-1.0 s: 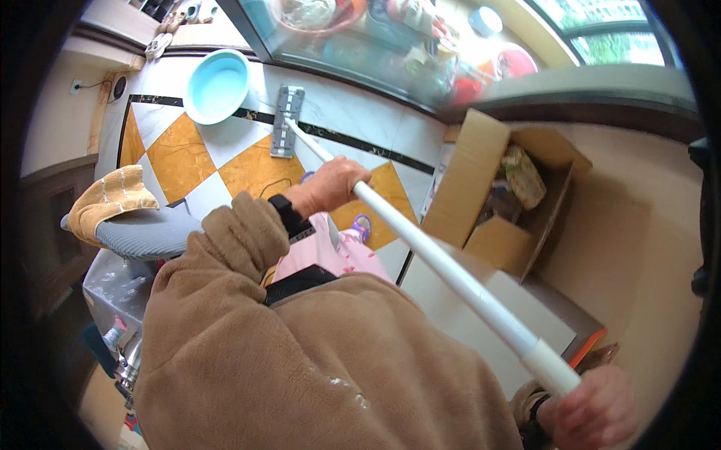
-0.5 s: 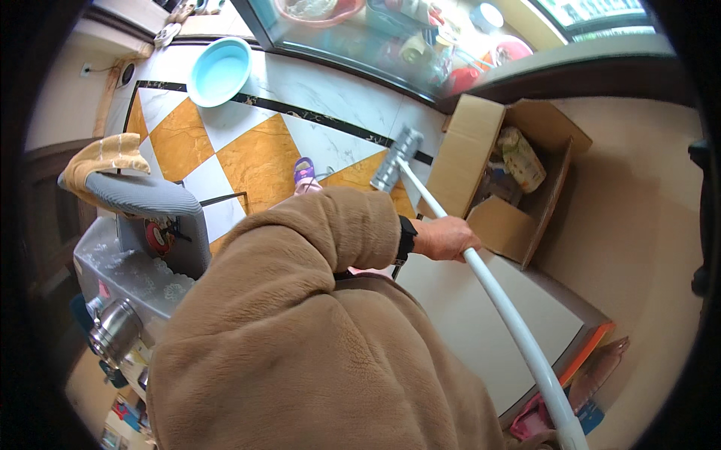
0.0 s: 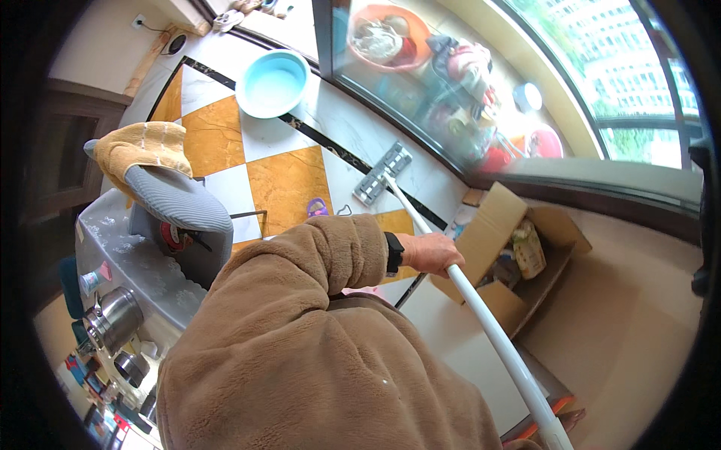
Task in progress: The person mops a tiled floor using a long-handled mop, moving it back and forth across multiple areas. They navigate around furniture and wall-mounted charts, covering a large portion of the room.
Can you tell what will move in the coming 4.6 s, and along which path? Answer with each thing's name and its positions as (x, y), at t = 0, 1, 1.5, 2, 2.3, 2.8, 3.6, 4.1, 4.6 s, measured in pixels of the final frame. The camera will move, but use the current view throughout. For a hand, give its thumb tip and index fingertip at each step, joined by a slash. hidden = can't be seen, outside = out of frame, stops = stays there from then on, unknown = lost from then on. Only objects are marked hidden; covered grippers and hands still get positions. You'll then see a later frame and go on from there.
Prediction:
flat mop with long white handle: (448, 265) (341, 110) (280, 100) (377, 150) (344, 163) (256, 149) (270, 136) (445, 154) (374, 121)
left hand: (446, 276)/(447, 271) (372, 145)/(366, 143) (291, 128)/(293, 124) (384, 169)/(388, 166) (358, 180)/(363, 177) (268, 158)/(272, 160) (275, 153)/(280, 154) (446, 172)/(451, 173) (375, 146)/(380, 147)

